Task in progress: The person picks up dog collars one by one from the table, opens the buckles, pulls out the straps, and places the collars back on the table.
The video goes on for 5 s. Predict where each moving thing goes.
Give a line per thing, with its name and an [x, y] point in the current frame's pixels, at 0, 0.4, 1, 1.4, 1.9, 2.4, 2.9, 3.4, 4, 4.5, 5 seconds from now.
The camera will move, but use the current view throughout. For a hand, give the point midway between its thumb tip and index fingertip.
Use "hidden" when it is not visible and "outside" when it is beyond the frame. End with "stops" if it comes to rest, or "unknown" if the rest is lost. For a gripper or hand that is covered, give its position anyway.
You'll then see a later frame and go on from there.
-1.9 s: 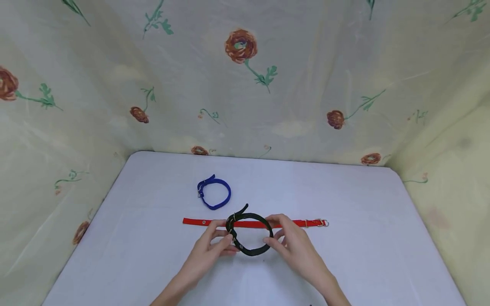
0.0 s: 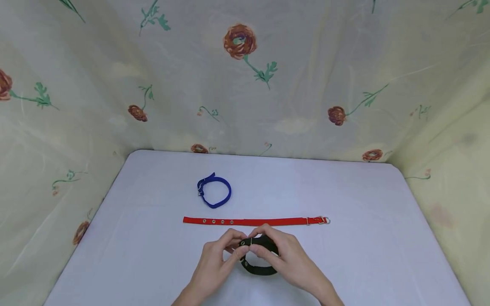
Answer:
black dog collar: [259, 256] [258, 256] [261, 256] [258, 258] [258, 257] [257, 257] [257, 256] [258, 256] [260, 256] [257, 253] [248, 253]
left hand: [258, 236] [257, 234] [249, 229] [255, 234] [255, 233] [253, 233] [258, 234] [253, 230] [252, 229] [255, 231] [259, 238]
right hand: [259, 236] [258, 234] [260, 231] [258, 235] [258, 235] [258, 236] [258, 237] [260, 235] [266, 233] [267, 230] [261, 232]

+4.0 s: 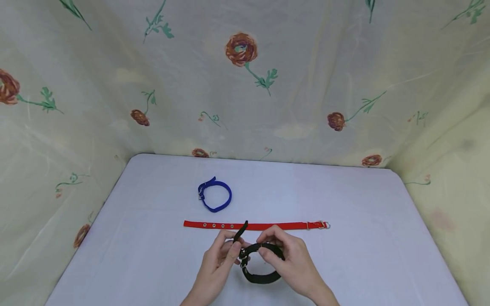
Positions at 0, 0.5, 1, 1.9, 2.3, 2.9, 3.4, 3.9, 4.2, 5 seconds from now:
black dog collar: [260, 260] [257, 257] [248, 257] [249, 256] [249, 256] [247, 262] [247, 263] [248, 264] [247, 264] [249, 269]
left hand: [252, 233] [255, 235] [259, 242] [264, 246] [264, 243] [258, 235] [256, 233] [258, 235] stops

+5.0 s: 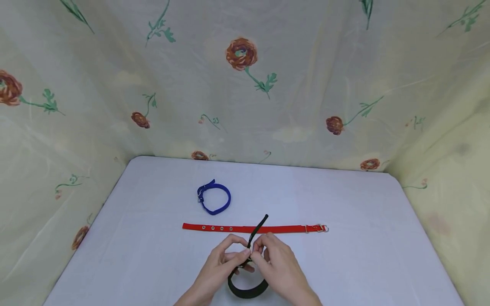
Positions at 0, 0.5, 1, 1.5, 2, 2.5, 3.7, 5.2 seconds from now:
left hand: [259, 239] [253, 234] [255, 243] [251, 248] [252, 249] [253, 245] [249, 246] [246, 247]

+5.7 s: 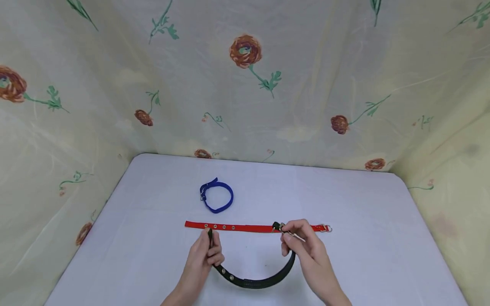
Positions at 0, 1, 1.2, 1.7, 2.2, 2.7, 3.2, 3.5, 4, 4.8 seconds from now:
black dog collar: [255, 281] [264, 244] [263, 244] [262, 249] [259, 248] [259, 241] stops
left hand: [226, 228] [199, 221] [201, 225] [199, 230] [201, 232] [199, 226] [203, 225] [202, 227] [204, 217] [212, 192]
right hand: [290, 225] [348, 209] [346, 212] [333, 232] [329, 236] [327, 232] [328, 231] [330, 231] [326, 222] [270, 195]

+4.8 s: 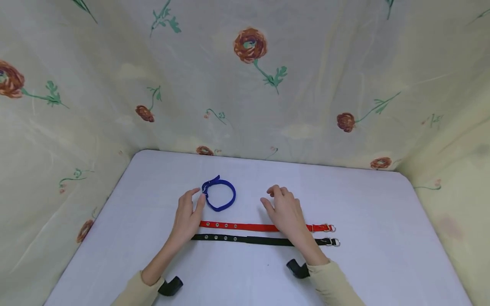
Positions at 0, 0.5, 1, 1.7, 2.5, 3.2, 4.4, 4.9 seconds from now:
blue dog collar: [219, 194] [219, 194] [221, 194] [222, 193] [224, 195] [227, 200] [231, 217] [233, 225]
left hand: [214, 190] [214, 186] [219, 185] [218, 185] [218, 187] [221, 193] [224, 206] [225, 212]
right hand: [273, 194] [249, 186] [242, 189] [244, 188] [245, 189] [248, 193] [252, 206] [255, 215]

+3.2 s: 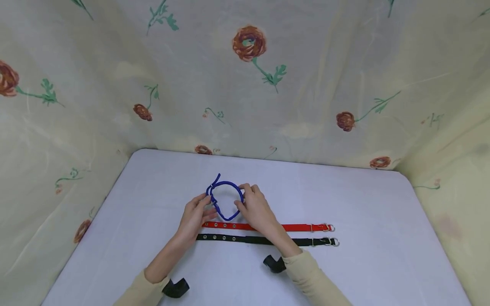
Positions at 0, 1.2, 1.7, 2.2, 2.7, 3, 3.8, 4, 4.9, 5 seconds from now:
blue dog collar: [226, 200] [230, 216] [232, 225] [235, 233] [236, 242] [238, 247] [244, 264] [247, 270] [255, 274] [255, 273]
left hand: [220, 192] [222, 205] [224, 211] [229, 217] [229, 223] [233, 226] [244, 240] [248, 244] [255, 250] [255, 250]
right hand: [247, 192] [251, 206] [254, 215] [258, 224] [256, 230] [257, 233] [258, 244] [258, 243] [253, 251] [253, 250]

